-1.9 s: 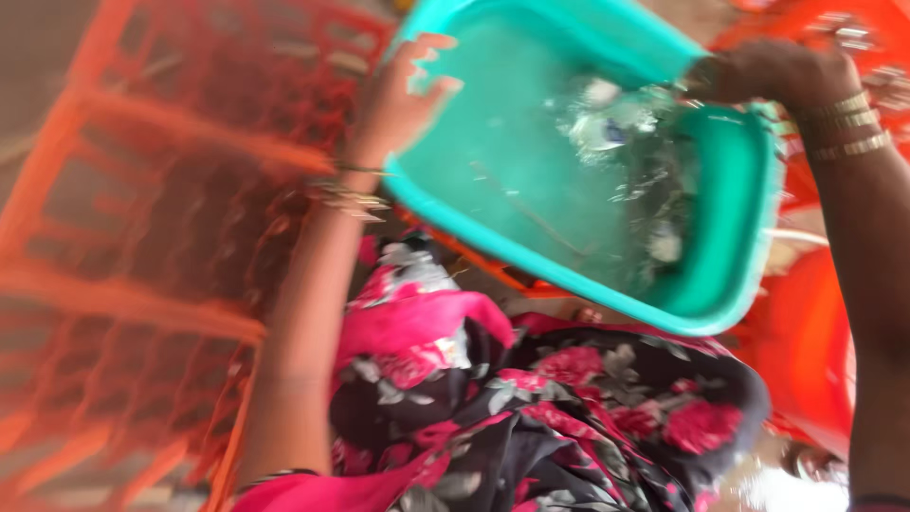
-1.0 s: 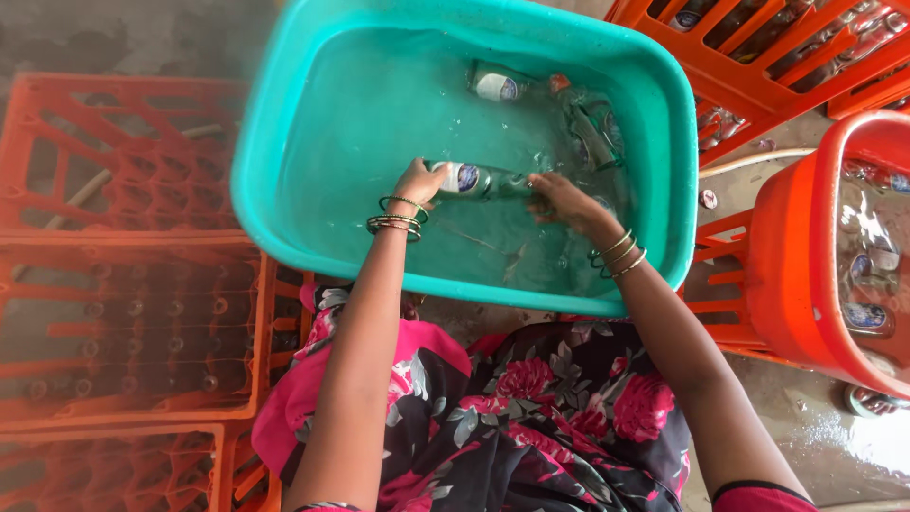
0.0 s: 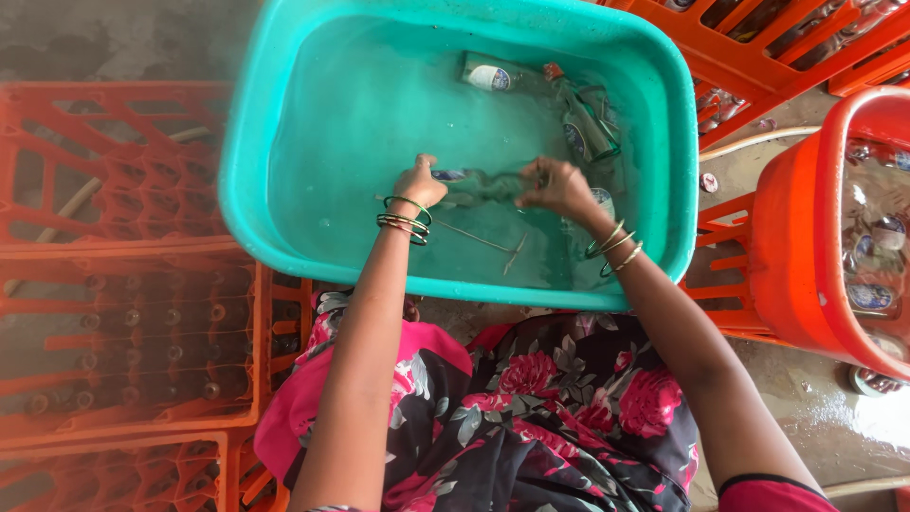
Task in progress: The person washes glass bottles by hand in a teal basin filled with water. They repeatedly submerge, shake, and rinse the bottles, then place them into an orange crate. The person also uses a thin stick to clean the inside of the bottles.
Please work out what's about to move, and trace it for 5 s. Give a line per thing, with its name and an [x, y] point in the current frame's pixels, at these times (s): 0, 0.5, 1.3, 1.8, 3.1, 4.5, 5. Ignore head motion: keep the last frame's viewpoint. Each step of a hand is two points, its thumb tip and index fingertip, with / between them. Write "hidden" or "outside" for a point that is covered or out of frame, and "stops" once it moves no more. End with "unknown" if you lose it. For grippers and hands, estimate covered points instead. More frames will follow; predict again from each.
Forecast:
clear glass soda bottle with blue and white label: [476, 185] [517, 145] [519, 158] [517, 158] [523, 165] [520, 153] [522, 151]
left hand: [438, 183]/[432, 152] [460, 116]/[467, 137] [447, 129]/[454, 147] [442, 131]/[453, 158] [463, 113]/[471, 134] [492, 104]/[476, 114] [501, 102]/[482, 110]
right hand: [512, 201]/[520, 173] [593, 102]/[600, 121] [617, 131]/[606, 141] [617, 134]/[597, 155] [603, 146]/[597, 188] [570, 203]/[578, 161] [566, 205]/[577, 165]

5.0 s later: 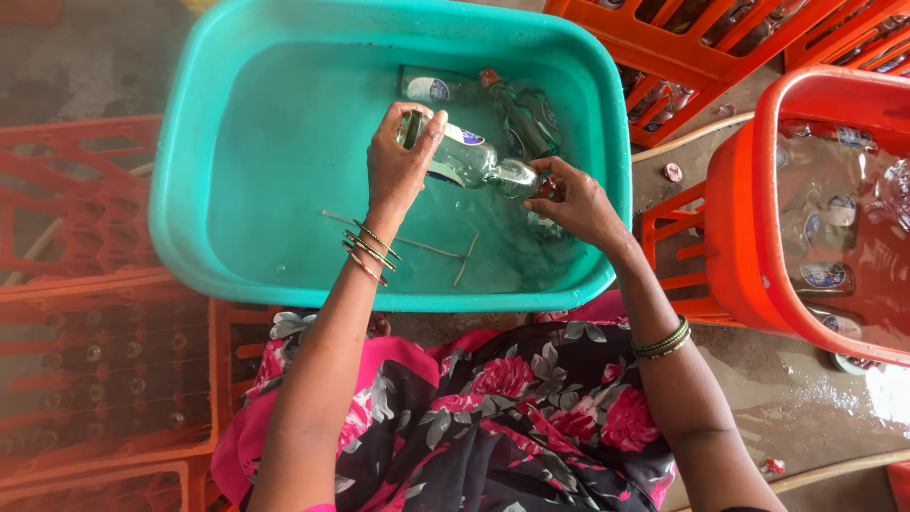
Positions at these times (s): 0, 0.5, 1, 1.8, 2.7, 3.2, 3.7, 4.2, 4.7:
clear glass soda bottle with blue and white label: [475, 158] [467, 161] [455, 172] [450, 202] [445, 209] [449, 213] [460, 83] [471, 98] [478, 101]
left hand: [445, 113]/[430, 123] [456, 122]/[430, 115] [465, 132]/[428, 115] [408, 207]/[419, 172] [409, 231]/[405, 184] [418, 212]/[424, 175] [475, 151]/[431, 123] [476, 165]/[431, 133] [477, 166]/[475, 133]
right hand: [526, 207]/[533, 167] [516, 215]/[520, 174] [483, 232]/[494, 209] [482, 221]/[484, 190] [487, 225]/[485, 188] [485, 233]/[487, 206] [440, 76]/[441, 61] [439, 82]/[471, 70] [489, 7]/[483, 21]

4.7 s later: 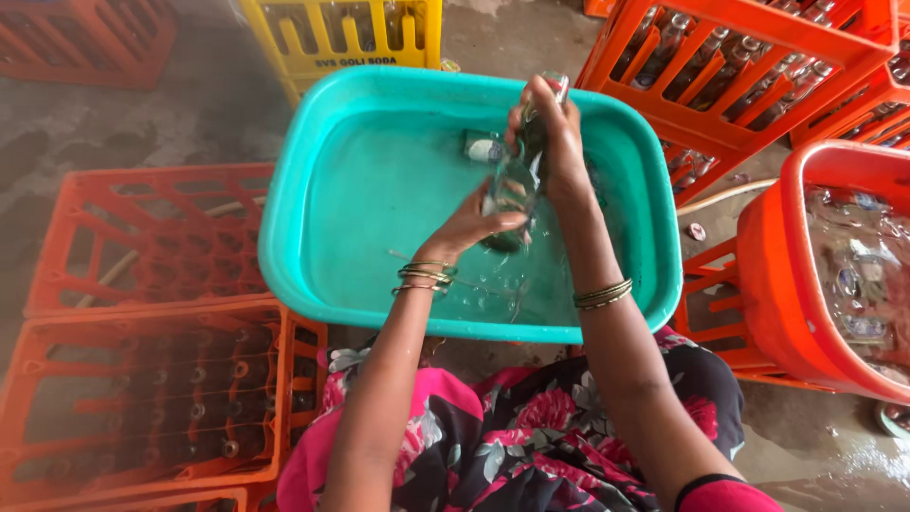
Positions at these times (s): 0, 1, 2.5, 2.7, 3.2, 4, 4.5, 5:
clear glass soda bottle with blue and white label: [522, 165] [459, 169] [486, 247] [491, 257] [497, 263] [503, 221] [501, 225] [500, 230]
left hand: [520, 219]/[515, 192] [486, 204]/[464, 191] [464, 227]/[446, 204] [468, 251]/[451, 219] [458, 272]/[462, 238] [445, 196]/[452, 211] [439, 190]/[451, 213] [442, 193]/[452, 220]
right hand: [536, 92]/[529, 102] [502, 179]/[499, 167] [521, 265]/[527, 237] [526, 274]/[530, 252] [532, 276]/[538, 251] [571, 192]/[570, 200] [572, 207]/[574, 218] [567, 212]/[570, 225]

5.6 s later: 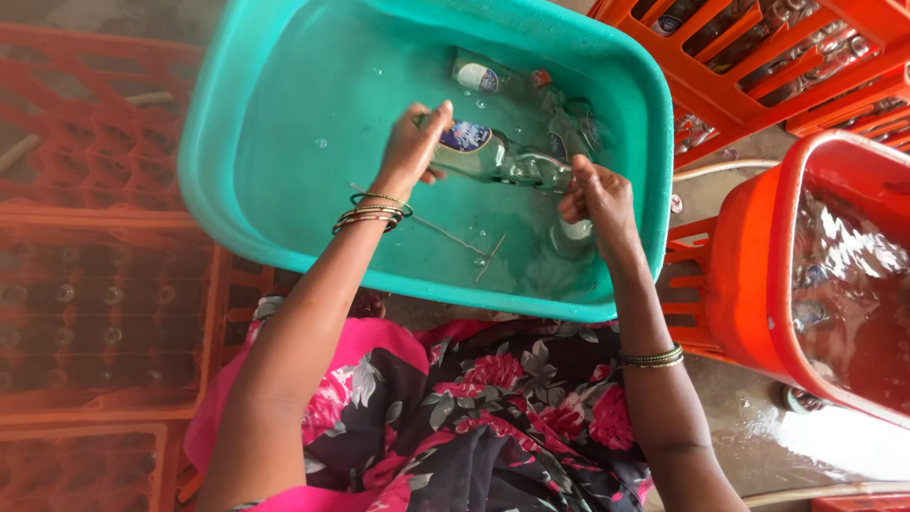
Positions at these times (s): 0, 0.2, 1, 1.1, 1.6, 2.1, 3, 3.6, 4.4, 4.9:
clear glass soda bottle with blue and white label: [495, 156] [508, 170] [520, 142] [521, 143] [524, 146] [522, 137] [575, 77] outside hidden hidden
clear glass soda bottle with blue and white label: [491, 77] [491, 77] [491, 77] [491, 77] [491, 77] [491, 77] [491, 77] [491, 77] [491, 77] [519, 80]
left hand: [448, 106]/[443, 128] [462, 125]/[462, 152] [506, 122]/[493, 79] [508, 129]/[495, 81] [518, 141]/[503, 82] [540, 134]/[521, 58] [578, 178]/[573, 117] outside outside unknown
right hand: [581, 161]/[572, 188] [592, 162]/[587, 188] [570, 196]/[586, 176] [571, 196]/[588, 174] [570, 197]/[588, 173] [546, 195]/[562, 175] [523, 189]/[522, 177] [527, 191]/[523, 174] [531, 197]/[538, 196] [537, 113]/[543, 66]

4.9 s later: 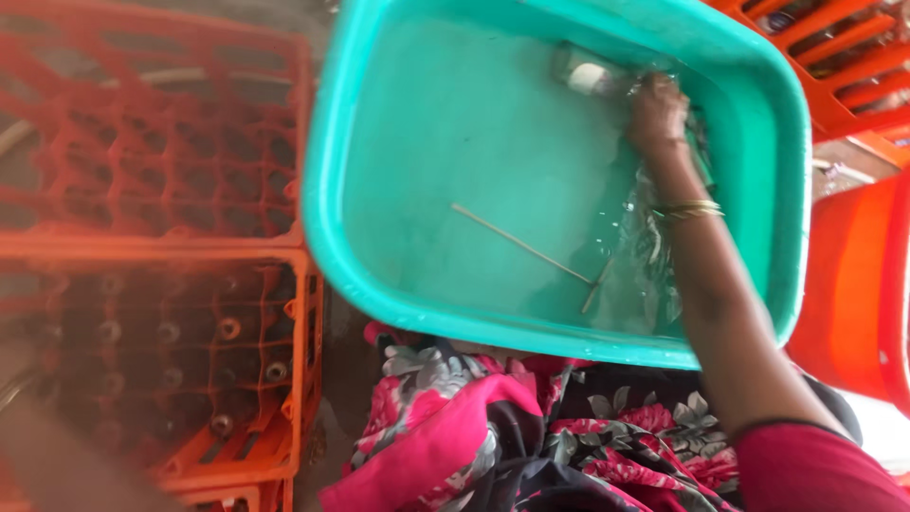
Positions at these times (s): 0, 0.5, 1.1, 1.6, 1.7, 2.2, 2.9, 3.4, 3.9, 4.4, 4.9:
clear glass soda bottle with blue and white label: [604, 78] [555, 100] [688, 138] [657, 175] [664, 175] [659, 197] [633, 214] [665, 210] [669, 195] [671, 187] [673, 188]
right hand: [616, 114]/[630, 63] [551, 138]/[584, 79] [736, 129]/[745, 72] [745, 160]/[725, 180] [752, 169]/[730, 179] [735, 185]/[727, 198] [724, 193]/[711, 212] [743, 188]/[713, 232] [721, 226]/[727, 190] [681, 237]/[706, 186] [682, 236]/[706, 188]

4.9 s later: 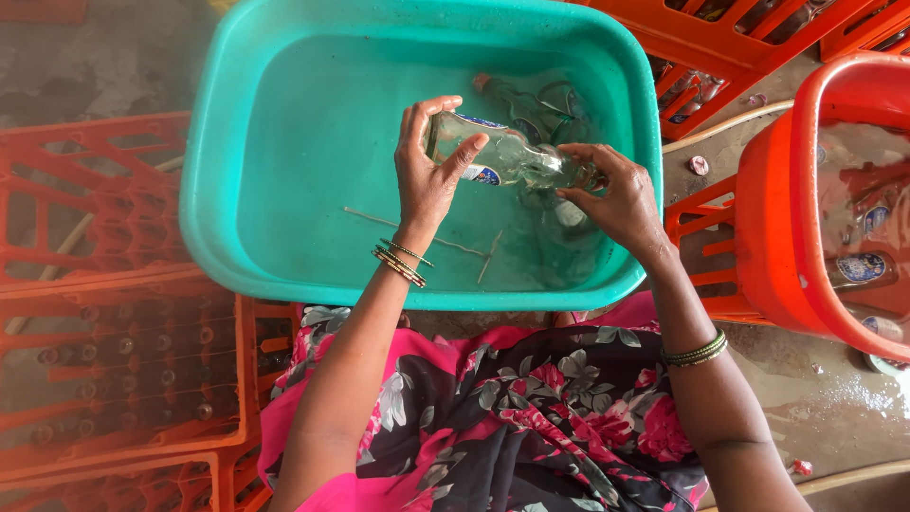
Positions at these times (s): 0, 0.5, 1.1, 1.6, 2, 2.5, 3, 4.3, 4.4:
right hand: [558, 196]/[563, 150] [556, 197]/[559, 149] [553, 197]/[556, 149] [549, 199]/[551, 150] stops

